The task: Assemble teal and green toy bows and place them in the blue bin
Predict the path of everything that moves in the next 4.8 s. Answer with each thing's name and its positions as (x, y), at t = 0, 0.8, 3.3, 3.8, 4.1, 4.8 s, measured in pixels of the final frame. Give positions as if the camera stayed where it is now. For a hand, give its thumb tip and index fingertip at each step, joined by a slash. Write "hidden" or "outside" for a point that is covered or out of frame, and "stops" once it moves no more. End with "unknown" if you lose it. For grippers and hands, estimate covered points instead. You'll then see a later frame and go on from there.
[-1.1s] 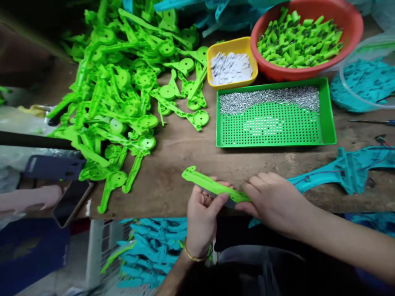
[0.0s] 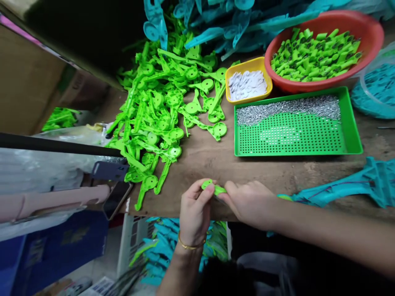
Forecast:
green bow limb with clear insert: (221, 191) (232, 206) (227, 183) stops
thin red and blue wire: hidden hidden (385, 214) outside outside outside
left hand: (215, 186)/(212, 182) (249, 216)/(244, 205) unknown
right hand: (219, 197)/(232, 195) (255, 216)/(256, 212) outside outside/(394, 190) outside outside

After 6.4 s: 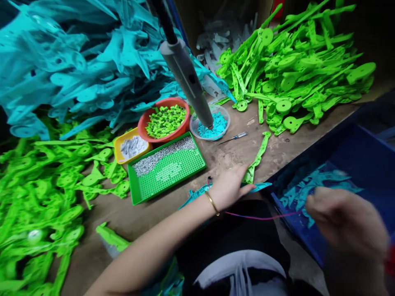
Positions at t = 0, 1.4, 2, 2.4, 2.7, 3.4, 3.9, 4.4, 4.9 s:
green bow limb half: (256, 161) (246, 154) (248, 151) (248, 149) (248, 149) (247, 153) (248, 150) (248, 149) (248, 161)
thin red and blue wire: (265, 218) (254, 156) (250, 147) (248, 148) (248, 149) (247, 151) (248, 150) (249, 149) (247, 156)
left hand: (255, 188)/(253, 166) (252, 157)/(249, 161) (247, 158)/(248, 160) (248, 160)/(249, 159) (249, 159)/(249, 160) (244, 156)/(246, 154) (250, 160)/(252, 162) (250, 159)/(253, 157) (244, 162)/(247, 159)
right hand: (311, 197)/(297, 197) (269, 160)/(268, 155) (252, 142)/(254, 143) (248, 142)/(250, 143) (249, 142)/(250, 143) (249, 141)/(250, 142) (248, 143)/(251, 144) (256, 150)/(249, 146) (254, 155)/(250, 152)

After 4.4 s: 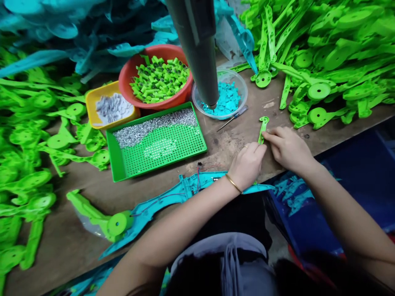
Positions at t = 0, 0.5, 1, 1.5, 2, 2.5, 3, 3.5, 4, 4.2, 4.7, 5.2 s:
green bow limb half: (261, 141) (259, 155) (261, 153) (259, 153) (259, 154) (257, 153) (259, 153) (259, 156) (259, 161) (257, 164) stops
thin red and blue wire: (262, 141) (259, 149) (261, 152) (257, 157) (256, 159) (255, 157) (257, 159) (257, 160) (254, 168) stops
left hand: (261, 153)/(264, 150) (254, 156)/(258, 152) (260, 153)/(259, 155) (255, 158)/(256, 160) (254, 163)/(255, 160) (252, 166)/(254, 161) (253, 165)/(254, 160) (256, 173)/(255, 165) (250, 179)/(251, 173) stops
right hand: (270, 143)/(261, 136) (267, 150)/(262, 144) (269, 155)/(263, 150) (264, 161)/(259, 159) (261, 160)/(260, 160) (259, 161)/(256, 162) (263, 160)/(259, 158) (263, 158)/(262, 158) (262, 168)/(258, 166) (260, 168)/(262, 168) stops

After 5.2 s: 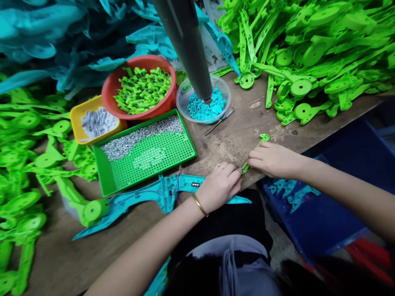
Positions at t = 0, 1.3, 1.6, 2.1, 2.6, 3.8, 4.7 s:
green bow limb half: (247, 166) (252, 158) (253, 157) (253, 155) (253, 158) (244, 168) (244, 169)
thin red and blue wire: (245, 169) (251, 160) (251, 159) (251, 158) (252, 161) (233, 173) (224, 179)
left hand: (241, 180)/(242, 176) (241, 180)/(250, 165) (240, 179)/(249, 162) (240, 179)/(251, 161) (241, 181)/(250, 164) (225, 185)/(230, 178) (200, 188)/(212, 185)
right hand: (253, 166)/(254, 166) (255, 156)/(257, 156) (261, 161)/(255, 157) (260, 163)/(252, 158) (259, 169)/(253, 162) (240, 176)/(239, 175) (237, 176)/(233, 176)

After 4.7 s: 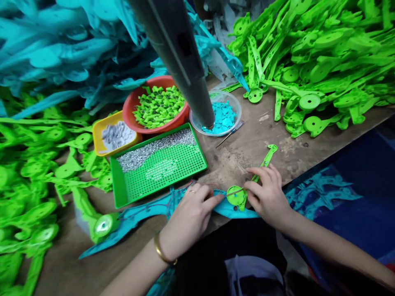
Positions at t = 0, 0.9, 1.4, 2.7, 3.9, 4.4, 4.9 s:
thin red and blue wire: (235, 192) (218, 194) (218, 191) (216, 196) hidden hidden (245, 186)
translucent plastic insert: hidden hidden hidden hidden (211, 63) (295, 38) (267, 178)
left hand: (211, 202)/(223, 198) (206, 202)/(212, 199) (205, 199)/(215, 193) (210, 213)/(215, 200) (212, 207)/(214, 195) (215, 212)/(215, 196) (257, 224)/(241, 191)
right hand: (248, 189)/(244, 189) (225, 202)/(222, 197) (223, 202)/(216, 196) (216, 213)/(217, 199) (214, 74)/(218, 66) (306, 80)/(307, 75) (261, 186)/(265, 177)

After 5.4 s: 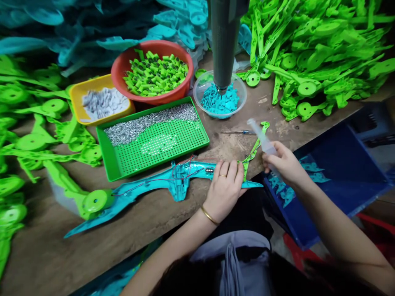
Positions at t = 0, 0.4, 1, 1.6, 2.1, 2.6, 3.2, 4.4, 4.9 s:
green bow limb half: (252, 155) (250, 155) (251, 156) (252, 154) (251, 155) (255, 145) (254, 149) (257, 148) (256, 153)
translucent plastic insert: (265, 143) (252, 148) (275, 143) (261, 146) (255, 146) (251, 146) (262, 153) (250, 157) (249, 145)
left hand: (246, 185)/(243, 165) (243, 182)/(242, 166) (242, 184)/(241, 166) (242, 184)/(240, 165) (242, 186)/(241, 166) (264, 187)/(250, 159) (263, 186)/(250, 160) (263, 187)/(255, 157) (263, 187)/(256, 157)
right hand: (261, 158)/(264, 153) (249, 160)/(255, 156) (273, 145)/(268, 149) (257, 158)/(259, 156) (256, 156)/(256, 157) (255, 156)/(255, 156) (262, 164)/(258, 164) (262, 153)/(262, 154) (260, 147)/(262, 147)

